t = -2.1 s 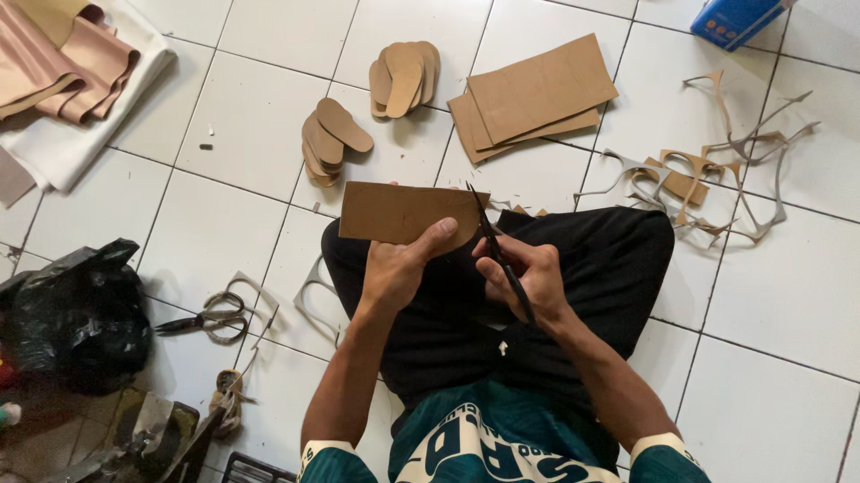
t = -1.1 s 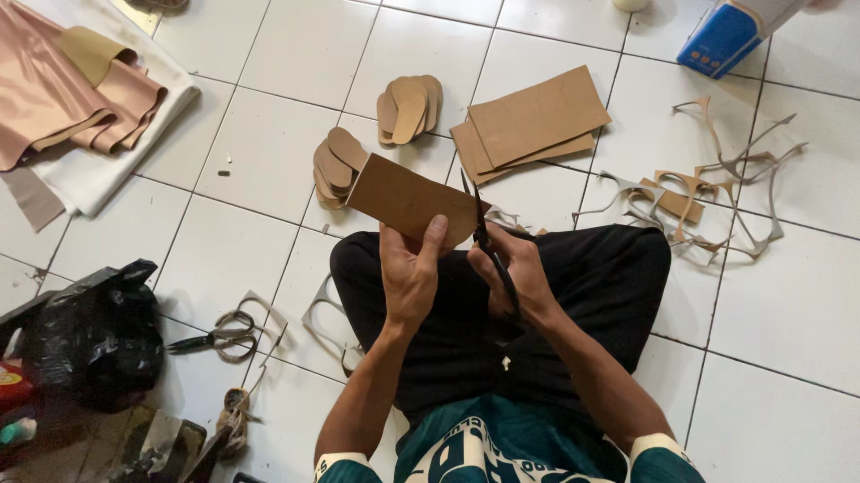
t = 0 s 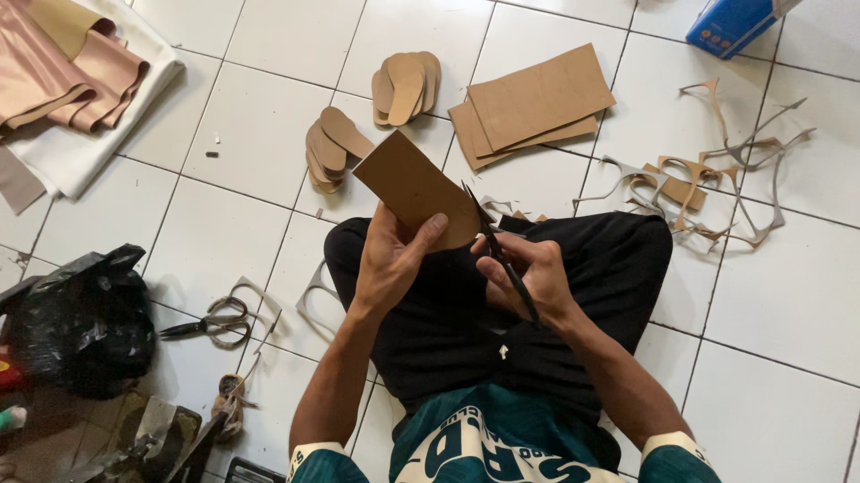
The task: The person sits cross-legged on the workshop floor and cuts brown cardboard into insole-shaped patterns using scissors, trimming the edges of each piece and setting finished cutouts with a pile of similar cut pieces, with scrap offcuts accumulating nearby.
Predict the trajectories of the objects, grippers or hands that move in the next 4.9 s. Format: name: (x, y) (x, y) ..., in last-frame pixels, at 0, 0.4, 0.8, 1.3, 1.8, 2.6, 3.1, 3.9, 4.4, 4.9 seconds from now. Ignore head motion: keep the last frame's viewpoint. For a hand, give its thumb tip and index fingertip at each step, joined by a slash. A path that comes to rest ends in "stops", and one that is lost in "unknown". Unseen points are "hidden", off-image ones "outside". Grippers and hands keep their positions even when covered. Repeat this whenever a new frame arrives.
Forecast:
black-handled scissors: (493, 246) (496, 249) (497, 252) (498, 254) (506, 259) (504, 266) (512, 273) (520, 285) (523, 292) (517, 270)
brown cardboard insole piece: (417, 189) (421, 189) (428, 186) (437, 196) (444, 200) (451, 216) (461, 226) (475, 246) (477, 252) (483, 262)
left hand: (441, 219)/(429, 190) (443, 222)/(433, 189) (443, 215)/(434, 178) (445, 218)/(440, 192) (453, 220)/(447, 185) (445, 216)/(436, 187) (458, 228)/(448, 197) (465, 217)/(459, 192) (467, 223)/(465, 199) (476, 235)/(475, 211)
right hand: (476, 264)/(479, 252) (479, 268)/(485, 264) (482, 265)/(489, 264) (475, 265)/(482, 262) (485, 266)/(483, 254) (477, 271)/(476, 234) (485, 271)/(480, 247) (487, 271)/(482, 239) (487, 273)/(482, 255) (484, 272)/(484, 229)

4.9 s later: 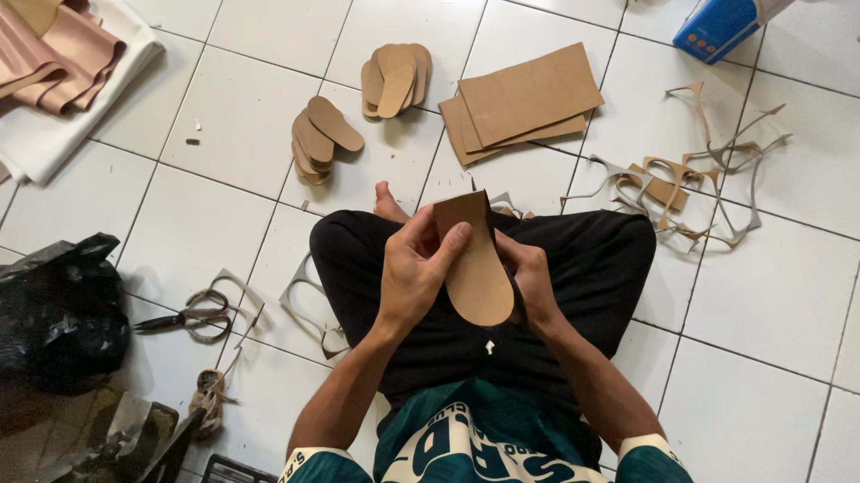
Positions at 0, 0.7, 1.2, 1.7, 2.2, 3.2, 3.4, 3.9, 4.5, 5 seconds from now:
black-handled scissors: (505, 266) (500, 256) (500, 257) (500, 258) (503, 264) (471, 231) (473, 233) (475, 234) (484, 243) (478, 238)
brown cardboard insole piece: (472, 258) (474, 269) (467, 278) (455, 280) (448, 278) (414, 217) stops
left hand: (466, 229)/(465, 206) (470, 238)/(473, 220) (469, 243)/(474, 230) (464, 246)/(465, 235) (465, 245)/(470, 228) (434, 201)/(384, 180) (442, 207)/(389, 180) (439, 214)/(387, 181) stops
right hand: (472, 267)/(473, 225) (475, 267)/(474, 238) (483, 267)/(477, 244) (487, 272)/(482, 256) (491, 276)/(485, 259) (456, 235)/(453, 212) (454, 233)/(456, 221) (460, 242)/(457, 226) (465, 248)/(464, 237) (458, 243)/(462, 240)

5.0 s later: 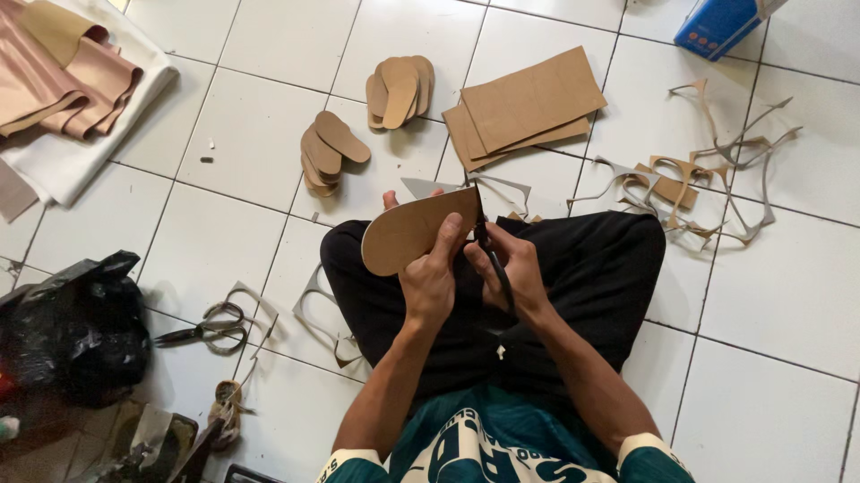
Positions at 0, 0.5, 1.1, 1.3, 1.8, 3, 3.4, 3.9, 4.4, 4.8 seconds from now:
brown cardboard insole piece: (419, 231) (417, 231) (416, 226) (416, 223) (414, 214) (411, 211) (412, 204) (411, 199) stops
left hand: (449, 222)/(389, 193) (448, 224)/(389, 195) (448, 223)/(400, 188) (450, 218)/(438, 190) (447, 210)/(443, 198) (447, 220)/(446, 212) (448, 220)/(448, 208) (445, 218)/(445, 209) (445, 221)/(442, 212) (445, 224)/(441, 216)
right hand: (465, 248)/(470, 245) (471, 254)/(466, 242) (473, 258)/(472, 250) (473, 260)/(473, 252) (470, 252)/(461, 233) (468, 257)/(465, 239) (470, 260)/(465, 241) (470, 262)/(467, 253) (469, 269)/(469, 261) (469, 270)/(468, 267)

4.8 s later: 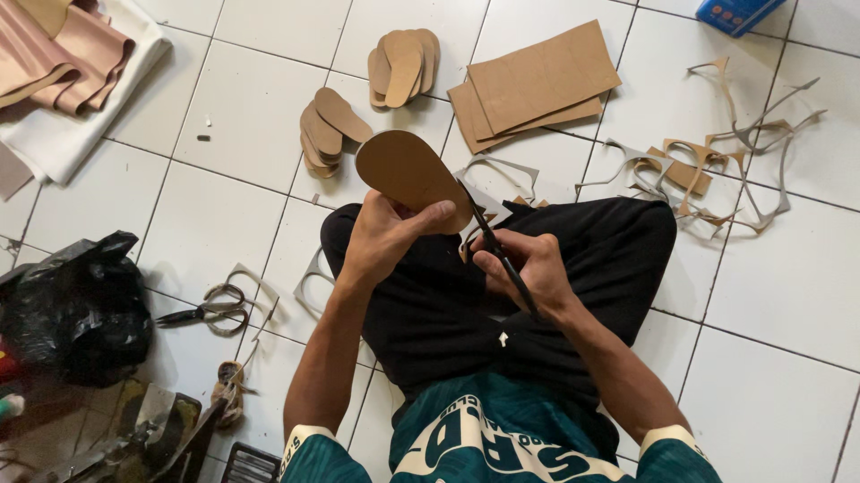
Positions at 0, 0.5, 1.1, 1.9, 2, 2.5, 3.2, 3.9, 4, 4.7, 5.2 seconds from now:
black-handled scissors: (492, 244) (519, 221) (540, 254) (568, 236) (571, 237) (527, 266) (529, 286) (532, 233) (532, 240) (540, 264) (557, 264)
brown cardboard insole piece: (413, 180) (397, 181) (473, 272) (479, 251) (472, 239) (421, 246) (420, 254) (466, 239) (465, 238) (434, 77) (434, 77)
grey-backed brown cardboard sheet with trailing strips: (485, 212) (485, 212) (485, 212) (485, 212) (485, 212) (485, 212) (485, 212) (485, 212) (485, 212) (485, 212) (518, 187)
left hand: (449, 209)/(445, 200) (431, 196)/(430, 182) (442, 245)/(451, 221) (459, 256)/(422, 232) (469, 260)/(437, 226) (454, 249)/(455, 234) (456, 261)/(456, 248) (475, 250)/(481, 248) (462, 239)/(464, 219) (393, 38)/(360, 35) (477, 196)/(476, 174)
right hand: (473, 257)/(472, 253) (503, 227)/(492, 229) (497, 275)/(504, 246) (516, 245)/(536, 219) (516, 240)/(539, 218) (504, 301)/(524, 248) (508, 324)/(522, 272) (502, 264)/(509, 239) (496, 266)/(506, 243) (509, 270)/(513, 257) (533, 260)/(531, 249)

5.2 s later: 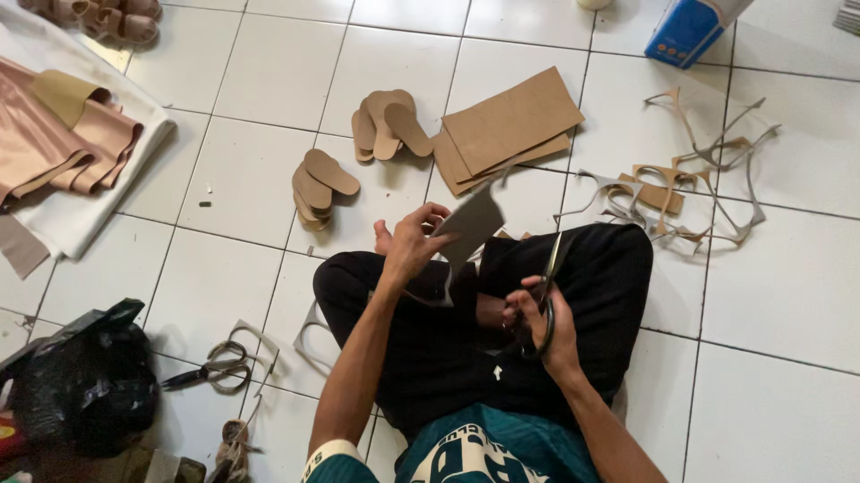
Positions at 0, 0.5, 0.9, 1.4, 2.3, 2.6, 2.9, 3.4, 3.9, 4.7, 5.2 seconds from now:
black-handled scissors: (544, 293) (544, 257) (504, 316) (493, 298) (498, 305) (487, 308) (495, 309) (497, 307) (494, 306) (506, 313) (506, 309)
grey-backed brown cardboard sheet with trailing strips: (469, 228) (488, 244) (434, 214) (447, 242) (450, 269) (445, 269) (443, 270) (438, 277) (437, 280) (437, 293) (450, 297)
left hand: (461, 234)/(458, 214) (462, 266)/(454, 243) (432, 223)/(426, 209) (439, 253)/(424, 221) (442, 265)/(431, 231) (436, 255)/(428, 230) (437, 258)/(431, 232) (442, 259)/(435, 236) (435, 246)/(433, 234) (448, 260)/(445, 246) (446, 261)/(431, 242)
right hand: (520, 291)/(519, 280) (507, 255)/(511, 241) (487, 316)/(479, 302) (478, 308)/(473, 292) (485, 313)/(482, 315) (483, 321)/(474, 299) (473, 310)/(475, 297) (478, 317)/(482, 304) (480, 317)/(481, 302) (484, 317)/(485, 302) (485, 313)/(489, 309)

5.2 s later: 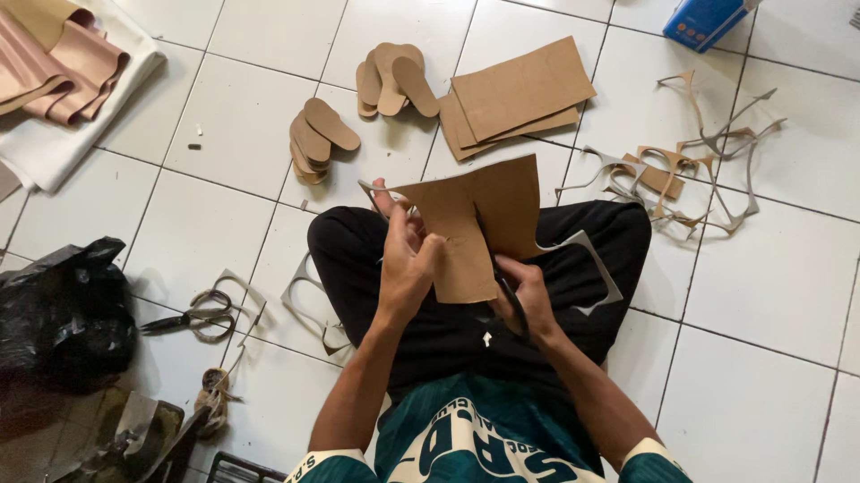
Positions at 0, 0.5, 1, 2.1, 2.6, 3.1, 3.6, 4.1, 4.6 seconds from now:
black-handled scissors: (500, 278) (498, 281) (503, 286) (496, 260) (493, 254) (495, 255) (501, 261) (476, 228) (478, 226)
grey-backed brown cardboard sheet with trailing strips: (473, 223) (470, 228) (474, 236) (472, 246) (465, 252) (454, 256) (444, 257) (417, 205) (414, 214)
left hand: (447, 221)/(432, 202) (446, 216)/(444, 211) (453, 225)/(449, 221) (458, 226)/(458, 232) (459, 229)/(456, 238) (457, 232)/(451, 240) (453, 231)/(424, 246) (442, 198)/(401, 164) (438, 205)/(396, 169)
right hand: (479, 280)/(482, 277) (474, 283)/(473, 261) (473, 284)/(476, 264) (478, 263)/(473, 244) (477, 260)/(475, 247) (479, 269)/(476, 254) (489, 274)/(485, 257) (458, 228)/(457, 224) (460, 232)/(460, 219)

